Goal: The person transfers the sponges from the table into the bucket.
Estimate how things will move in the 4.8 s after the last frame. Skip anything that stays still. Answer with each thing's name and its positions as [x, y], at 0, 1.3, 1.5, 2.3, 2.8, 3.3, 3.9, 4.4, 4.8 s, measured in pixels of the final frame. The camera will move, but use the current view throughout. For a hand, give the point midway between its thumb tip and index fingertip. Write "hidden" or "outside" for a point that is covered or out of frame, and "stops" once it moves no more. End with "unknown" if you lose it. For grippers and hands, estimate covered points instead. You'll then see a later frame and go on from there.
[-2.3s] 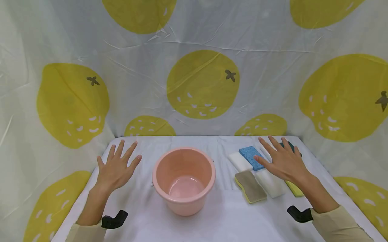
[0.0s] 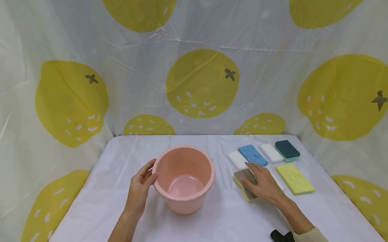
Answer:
gray and yellow scouring sponge: [249, 184] [250, 185] [251, 182] [250, 168] [244, 159] [235, 149] [217, 143] [198, 146] [187, 149]
right hand: [248, 172] [249, 179] [251, 177] [249, 162] [244, 154] [234, 146] [215, 139] [195, 142] [182, 147]

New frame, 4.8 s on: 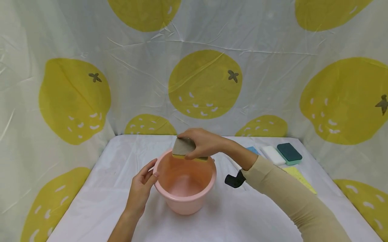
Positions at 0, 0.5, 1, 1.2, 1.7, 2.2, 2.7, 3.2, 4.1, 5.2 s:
gray and yellow scouring sponge: [189, 149] [184, 154] [185, 161] [183, 188] stops
right hand: [184, 147] [179, 152] [178, 155] [179, 154] [184, 153] [192, 151] [205, 147] [218, 146] [241, 147] [266, 162]

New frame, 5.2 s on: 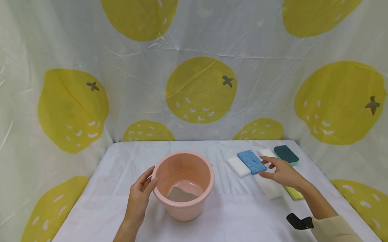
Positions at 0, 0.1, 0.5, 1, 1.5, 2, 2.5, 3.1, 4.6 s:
white sponge: [267, 186] [267, 186] [267, 186] [267, 182] [267, 182] [269, 177] [265, 166] [248, 154] [198, 154]
right hand: [264, 167] [266, 169] [269, 177] [269, 180] [271, 182] [274, 176] [269, 166] [250, 154] [198, 155]

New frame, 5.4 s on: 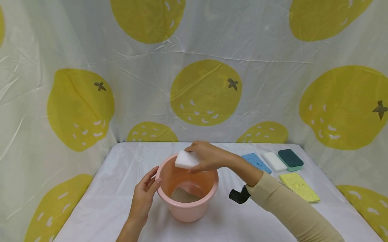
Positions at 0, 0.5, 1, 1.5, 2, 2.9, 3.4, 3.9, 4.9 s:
white sponge: [190, 161] [187, 188] stops
yellow sponge: [299, 187] [299, 187] [299, 187] [299, 187] [299, 187] [299, 187] [299, 187] [297, 189] [293, 180]
right hand: [191, 162] [193, 160] [203, 158] [223, 154] [246, 153] [281, 164] [295, 177] [301, 187] [299, 176]

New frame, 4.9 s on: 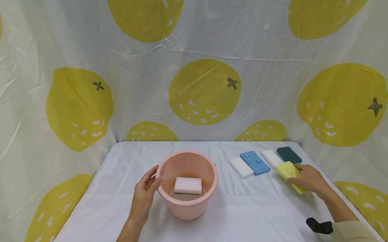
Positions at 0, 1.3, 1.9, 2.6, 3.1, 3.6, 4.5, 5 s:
yellow sponge: [293, 177] [256, 158] [234, 152] [209, 155] [192, 162] [186, 166] [186, 193] [186, 193]
right hand: [298, 173] [259, 155] [237, 150] [211, 153] [192, 160] [187, 164] [199, 158] [214, 152]

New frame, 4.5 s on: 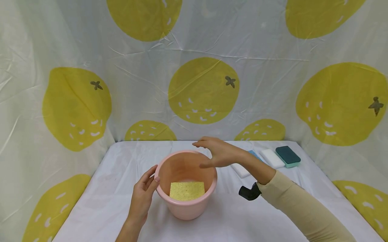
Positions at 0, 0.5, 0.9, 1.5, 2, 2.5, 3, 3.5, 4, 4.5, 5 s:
right hand: [200, 156] [214, 150] [224, 148] [244, 144] [258, 142] [269, 142] [279, 145] [288, 149] [297, 157] [298, 158] [301, 157]

